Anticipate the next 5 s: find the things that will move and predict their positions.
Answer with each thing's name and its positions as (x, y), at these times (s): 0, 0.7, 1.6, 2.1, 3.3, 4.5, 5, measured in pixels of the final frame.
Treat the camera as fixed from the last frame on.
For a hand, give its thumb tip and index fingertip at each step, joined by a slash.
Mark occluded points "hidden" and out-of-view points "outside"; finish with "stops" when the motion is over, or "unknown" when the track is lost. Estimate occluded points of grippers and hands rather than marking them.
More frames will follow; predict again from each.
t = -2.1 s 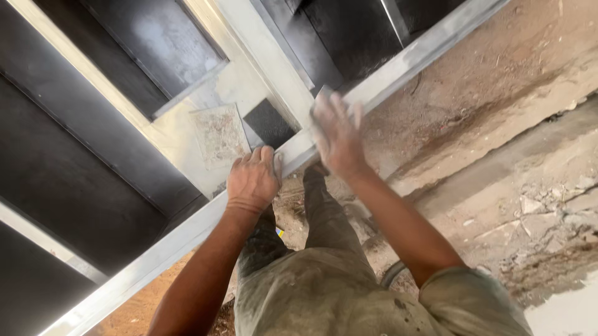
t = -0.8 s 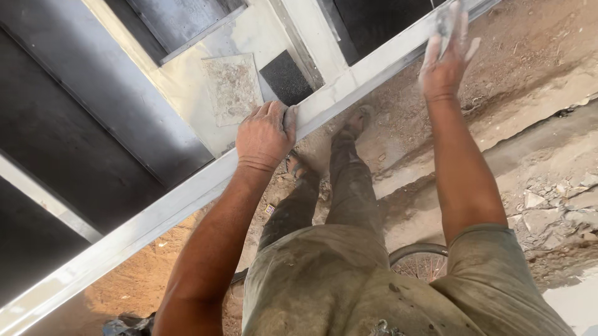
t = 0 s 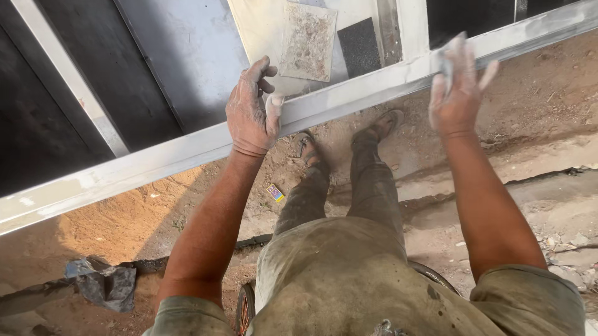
small grey piece of sandpaper: (448, 63) (328, 98) (444, 45) hidden hidden (487, 50) (441, 75)
left hand: (280, 92)/(261, 59) (302, 96)/(285, 62) (325, 71)/(302, 41) (390, 59)/(367, 75) (364, 53)/(356, 57) unknown
right hand: (431, 70)/(446, 38) (340, 116)/(331, 99) (422, 46)/(414, 33) outside outside (495, 67)/(469, 48) (478, 75)/(456, 62)

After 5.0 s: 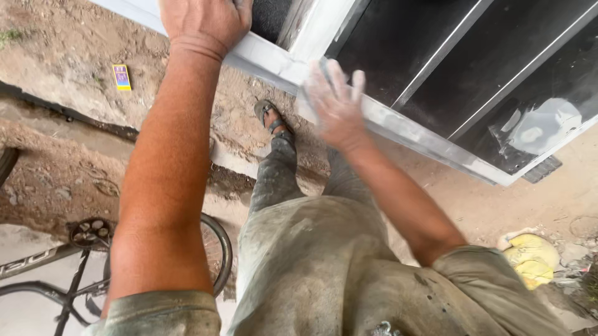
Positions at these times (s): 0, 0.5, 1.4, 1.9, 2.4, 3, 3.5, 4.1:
small grey piece of sandpaper: (311, 96) (290, 100) (355, 112) (428, 132) (395, 85) (348, 60) (392, 51) (321, 24)
right hand: (333, 119)/(327, 95) (314, 110)/(322, 93) (349, 105)/(348, 87) (405, 121)/(421, 106) (401, 91)/(377, 88) (339, 52)/(333, 64) (367, 77)/(401, 55) (302, 2)/outside

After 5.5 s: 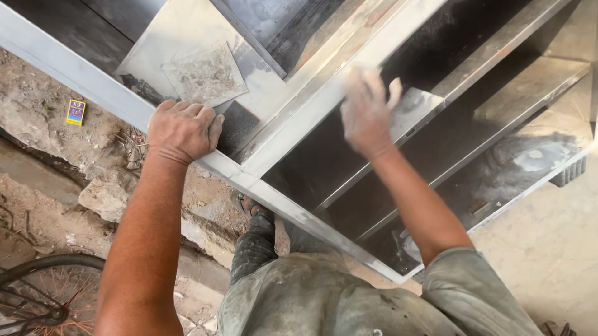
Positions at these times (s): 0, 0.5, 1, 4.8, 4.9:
small grey piece of sandpaper: (360, 82) (367, 82) (351, 91) (231, 209) (238, 219)
left hand: (220, 113)/(205, 120) (218, 113)/(201, 121) (220, 112)/(205, 120) (157, 189)/(139, 173) (215, 251)/(200, 230)
right hand: (352, 96)/(355, 75) (371, 101)/(367, 90) (341, 115)/(339, 94) (225, 210)/(223, 188) (263, 248)/(259, 223)

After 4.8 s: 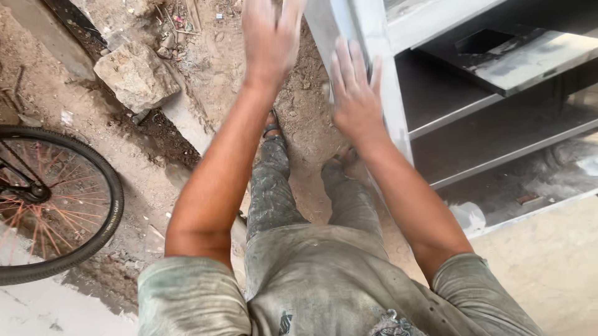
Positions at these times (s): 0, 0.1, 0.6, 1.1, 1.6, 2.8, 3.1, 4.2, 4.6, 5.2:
small grey piece of sandpaper: (335, 86) (339, 101) (364, 176) (362, 84) outside hidden hidden hidden hidden hidden
left hand: (289, 1)/outside (330, 114)/(316, 83) (377, 179)/(361, 141) (390, 92)/(366, 62) (375, 31)/(337, 4) outside (385, 69)/(355, 33) (381, 59)/(351, 19) (378, 33)/outside (411, 215)/(423, 193)
right hand: (325, 86)/(336, 54) (349, 149)/(354, 119) (369, 195)/(367, 174) (426, 91)/(434, 69) (409, 104)/(422, 79) (402, 93)/(418, 67) (401, 100)/(415, 73) (407, 106)/(419, 81) (425, 95)/(434, 72) (429, 203)/(425, 196)

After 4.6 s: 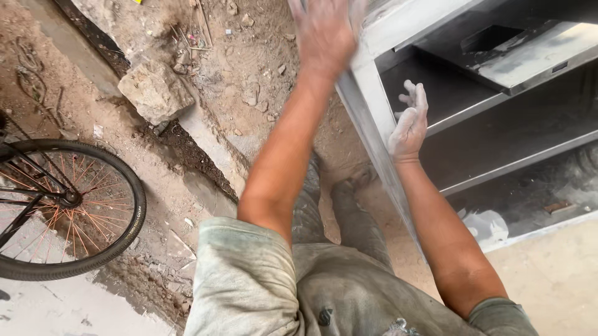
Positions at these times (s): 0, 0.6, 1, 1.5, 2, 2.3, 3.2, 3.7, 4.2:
small grey piece of sandpaper: hidden hidden hidden hidden hidden (395, 180) (413, 212) (420, 226) hidden
left hand: (363, 43)/(348, 7) (415, 227)/(427, 204) (399, 164)/(391, 144) (400, 167)/(403, 141) (407, 189)/(417, 164) (412, 205)/(411, 183) (427, 232)/(419, 217) (429, 233)/(415, 220) (448, 246)/(434, 233)
right hand: (415, 103)/(425, 79) (439, 216)/(435, 207) (436, 229)/(433, 222) (437, 217)/(435, 210) (438, 221)/(436, 214) (438, 222)/(435, 213) (468, 227)/(473, 222) stops

